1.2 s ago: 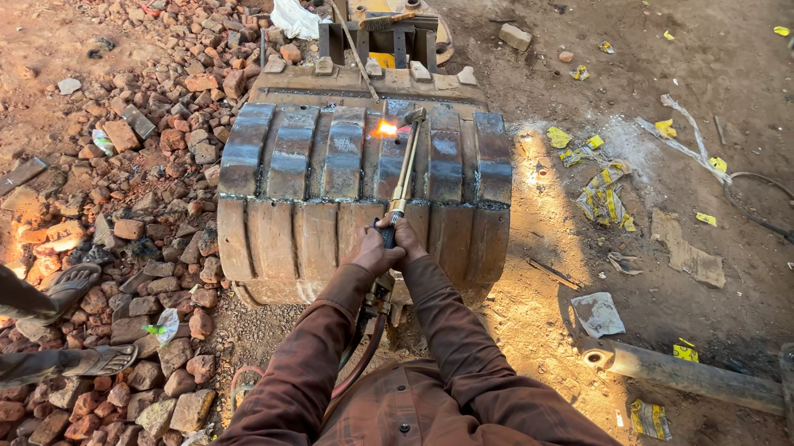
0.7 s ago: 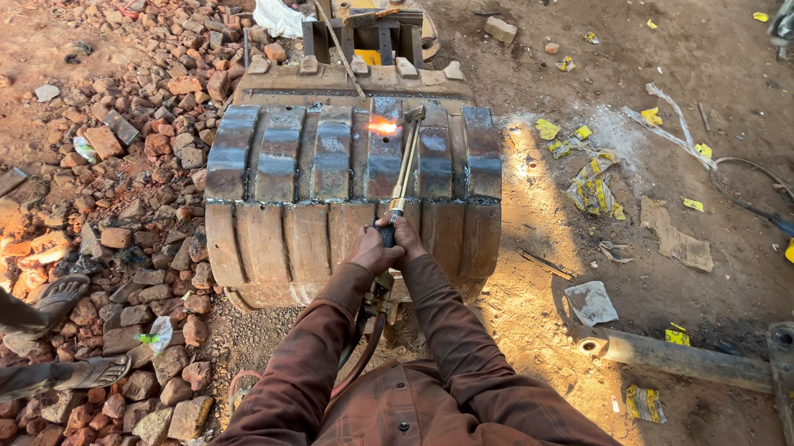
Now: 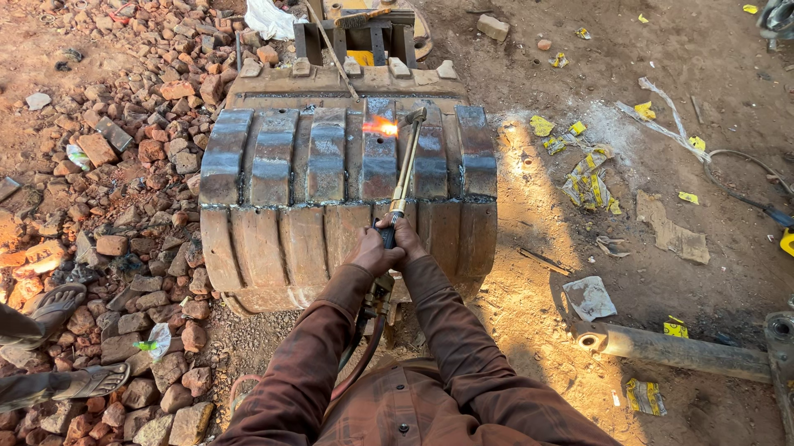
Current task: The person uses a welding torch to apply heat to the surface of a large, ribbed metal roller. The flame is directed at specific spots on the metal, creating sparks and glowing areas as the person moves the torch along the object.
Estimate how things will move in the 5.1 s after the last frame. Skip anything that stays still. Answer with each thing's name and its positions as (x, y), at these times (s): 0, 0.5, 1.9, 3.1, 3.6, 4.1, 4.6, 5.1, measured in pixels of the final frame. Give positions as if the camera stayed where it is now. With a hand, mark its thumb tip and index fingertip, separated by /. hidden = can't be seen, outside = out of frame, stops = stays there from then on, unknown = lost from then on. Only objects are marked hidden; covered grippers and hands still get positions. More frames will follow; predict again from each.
brass gas welding torch: (403, 176) (402, 175) (386, 175) (382, 176) (380, 168) (383, 169) (390, 170) (392, 171)
left hand: (402, 253)/(372, 235) (401, 252)/(370, 232) (390, 253)/(361, 234) (387, 254)/(355, 237) (385, 249)/(354, 228) (387, 246)/(356, 228) (392, 248)/(361, 226) (394, 248)/(361, 227)
right hand: (378, 220)/(378, 218) (378, 219)/(376, 219) (363, 220)/(360, 222) (359, 222)/(358, 221) (357, 215)/(354, 216) (360, 215)/(356, 215) (365, 216)/(360, 215) (367, 217)/(367, 214)

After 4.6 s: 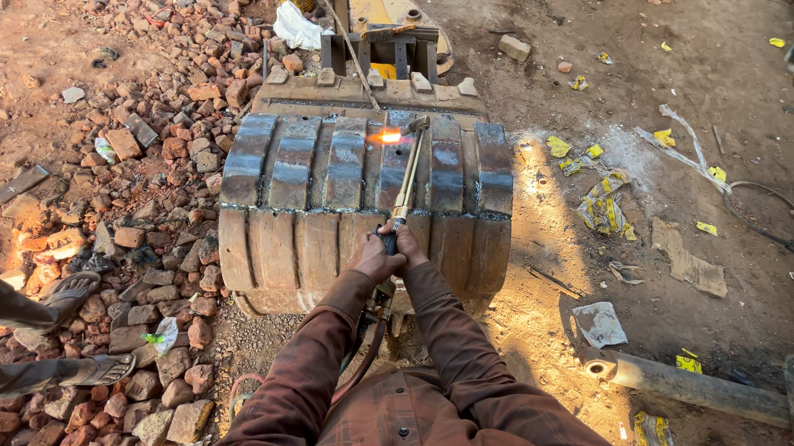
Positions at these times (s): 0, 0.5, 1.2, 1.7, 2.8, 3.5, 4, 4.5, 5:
brass gas welding torch: (407, 183) (408, 184) (411, 182) (413, 182) (416, 187) stops
right hand: (380, 227)/(375, 226) (382, 228)/(381, 225) (384, 227)/(382, 224) (387, 226)/(386, 223) stops

